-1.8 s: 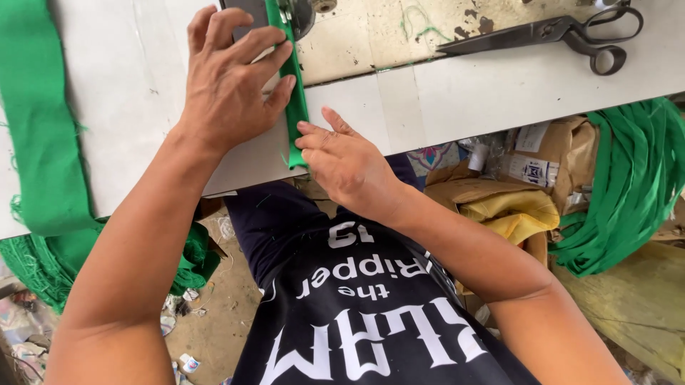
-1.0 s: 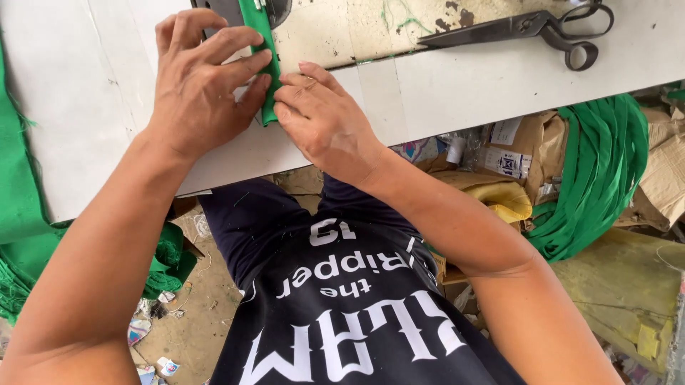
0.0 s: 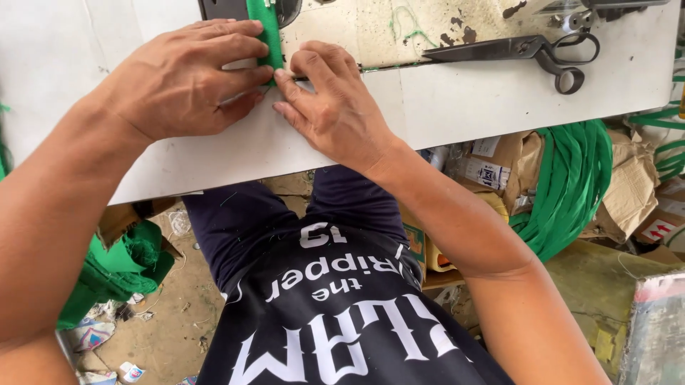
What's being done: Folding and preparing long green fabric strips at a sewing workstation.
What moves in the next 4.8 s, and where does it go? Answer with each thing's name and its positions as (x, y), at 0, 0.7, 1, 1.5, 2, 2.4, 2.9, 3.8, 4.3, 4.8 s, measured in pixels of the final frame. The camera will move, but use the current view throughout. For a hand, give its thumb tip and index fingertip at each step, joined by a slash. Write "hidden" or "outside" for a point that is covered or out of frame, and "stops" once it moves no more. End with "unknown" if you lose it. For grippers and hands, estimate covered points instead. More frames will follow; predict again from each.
narrow folded green fabric strip: (269, 32) (261, 16) (256, 4) outside outside outside stops
long green fabric strip: (3, 160) (3, 160) (3, 160) (3, 160) (3, 160) (3, 160) (3, 160) (3, 160) outside outside
left hand: (263, 94)/(272, 75) (256, 43)/(256, 42) (263, 50)/(261, 41) (261, 65)/(266, 49) (252, 26)/(256, 4) (288, 246)/(314, 201) (140, 244)/(217, 172) outside outside outside
right hand: (275, 102)/(279, 75) (292, 56)/(286, 46) (281, 64)/(278, 49) (269, 79)/(271, 44) (265, 76)/(281, 42) (275, 63)/(286, 52) (278, 64)/(290, 41) (274, 67)/(285, 41) (282, 67)/(292, 43) (281, 68)/(291, 45)

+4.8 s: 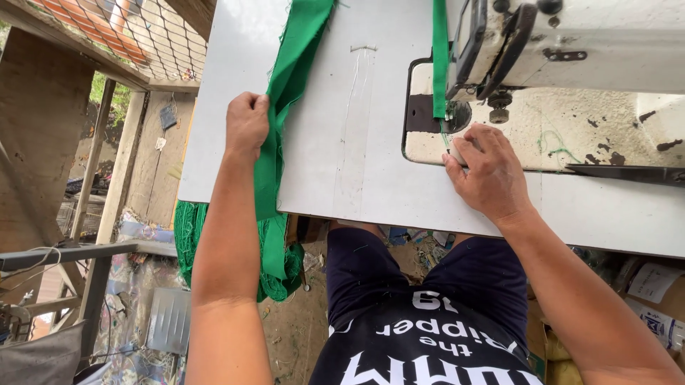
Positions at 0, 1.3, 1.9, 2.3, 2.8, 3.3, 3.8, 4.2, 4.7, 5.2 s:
long green fabric strip: (280, 102) (410, 230) (436, 244) (383, 249) (464, 286) (440, 281) (451, 252) (427, 246) (423, 250) (436, 249)
left hand: (261, 99)/(268, 105) (316, 83)/(290, 61) (322, 186)/(317, 174) (363, 265)/(357, 264) (444, 276)/(451, 277) (418, 270)/(426, 220) (446, 261)/(460, 246) (434, 256)/(427, 255) (421, 245)/(423, 243) (439, 252)/(443, 226)
right hand: (445, 155)/(456, 143) (442, 276)/(427, 269) (478, 248)/(472, 239) (427, 249)/(414, 236) (455, 290)/(447, 272) (465, 297)/(457, 292) (455, 272)/(439, 260) (423, 273)/(433, 243) (429, 268)/(428, 271) (436, 258)/(439, 253)

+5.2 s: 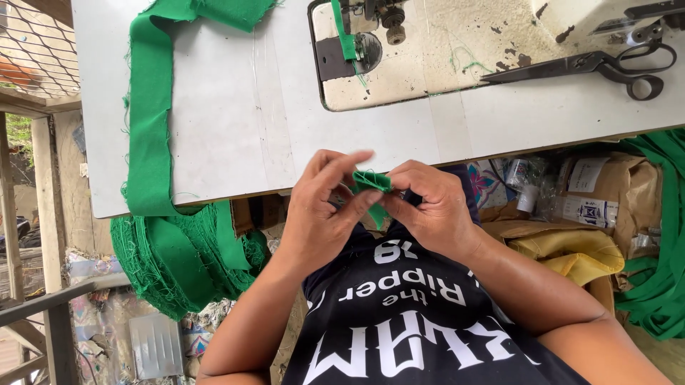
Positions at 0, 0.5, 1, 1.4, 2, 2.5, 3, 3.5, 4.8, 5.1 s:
long green fabric strip: (372, 187) (390, 198) (395, 214) (398, 200) (391, 226) (379, 164) (370, 153) (364, 156) (340, 190) (342, 209)
left hand: (373, 188)/(371, 161) (385, 207)/(384, 187) (380, 214)/(389, 210) (378, 208)/(387, 198) (373, 223)/(374, 218) (365, 164)/(359, 171) (361, 162)/(365, 166) (353, 184)/(371, 158) (319, 182)/(323, 175) (323, 195)/(332, 191)
right hand: (376, 196)/(378, 191) (400, 210)/(395, 195) (395, 224)/(402, 217) (408, 213)/(419, 189) (425, 216)/(421, 210) (393, 160)/(414, 169) (379, 157)/(388, 162) (370, 164)/(371, 160) (350, 208)/(343, 209) (369, 199)/(351, 189)

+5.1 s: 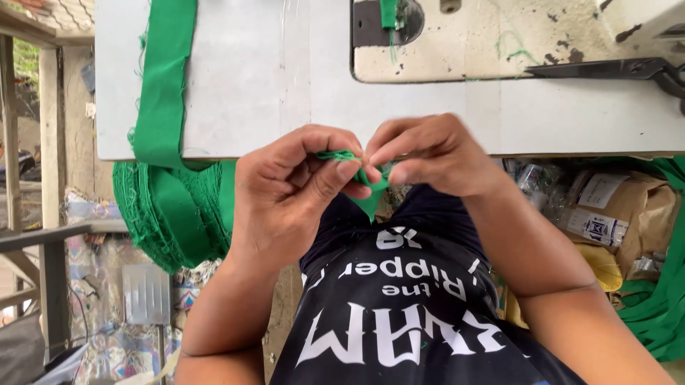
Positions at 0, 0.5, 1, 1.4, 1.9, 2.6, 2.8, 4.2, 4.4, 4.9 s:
long green fabric strip: (366, 182) (352, 169) (350, 173) (357, 168) (388, 122) (397, 122) stops
left hand: (352, 162)/(362, 159) (338, 139)/(344, 137) (342, 144)/(343, 137) (348, 125)/(342, 127) (383, 50)/(378, 57) (395, 59)/(394, 43) (401, 57)/(394, 45) (402, 44)/(391, 42) (406, 40)/(392, 44) (400, 33)/(391, 39)
right hand: (394, 176)/(375, 162) (365, 171)/(364, 167) (361, 180)/(367, 173) (369, 181)/(372, 158) (387, 115)/(394, 104) (414, 103)/(396, 95) (415, 85)/(404, 90) (404, 73)/(411, 67) (402, 68)/(408, 60) (417, 91)/(416, 93)

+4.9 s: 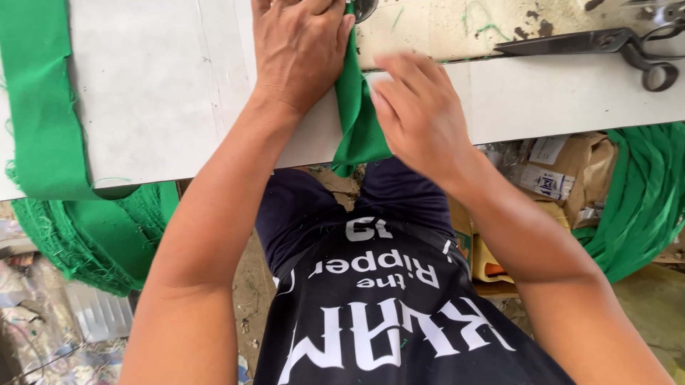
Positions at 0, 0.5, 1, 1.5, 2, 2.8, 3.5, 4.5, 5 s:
long green fabric strip: (359, 123) (361, 126) (363, 171) (364, 199) (366, 203) (361, 214) (363, 211) (361, 212) (370, 200)
left hand: (347, 12)/(337, 20) (352, 15)/(344, 11) (369, 224)/(365, 219) (384, 259)/(372, 239) (351, 249)/(351, 257) (365, 270)/(362, 273) (363, 270)/(357, 279) (378, 282)/(367, 274) (375, 282)/(368, 296)
right hand: (376, 91)/(375, 91) (359, 178)/(379, 160) (372, 237)/(371, 240) (380, 254)/(376, 249) (377, 251)/(382, 251) (372, 267)/(374, 267) (369, 261)/(377, 264) (390, 288)/(364, 269) (384, 265)/(373, 254)

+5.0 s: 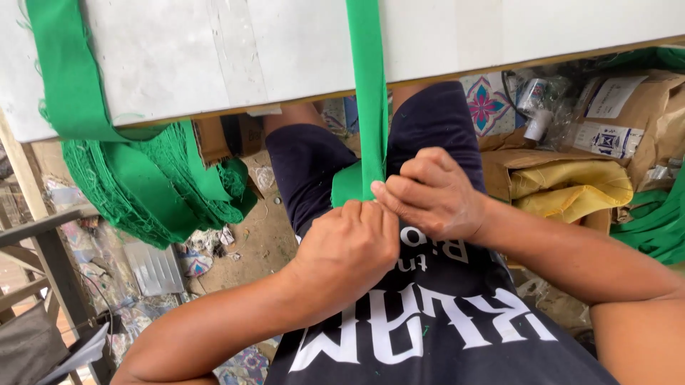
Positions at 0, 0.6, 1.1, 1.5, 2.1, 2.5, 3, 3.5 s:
long green fabric strip: (372, 123) (383, 112) (384, 108) (383, 113) (380, 118) (381, 115) (376, 65) (378, 54)
left hand: (377, 213)/(371, 230) (371, 80)/(356, 76) (389, 65)/(358, 80) (370, 66)/(362, 80) (373, 102)/(373, 85) (381, 87)/(365, 91) outside outside
right hand: (388, 196)/(376, 184) (394, 180)/(392, 189) (405, 178)/(395, 181) (402, 186)/(400, 193) (395, 168)/(396, 174) (396, 164)/(399, 175) (388, 174)/(388, 173) (394, 177)/(398, 185)

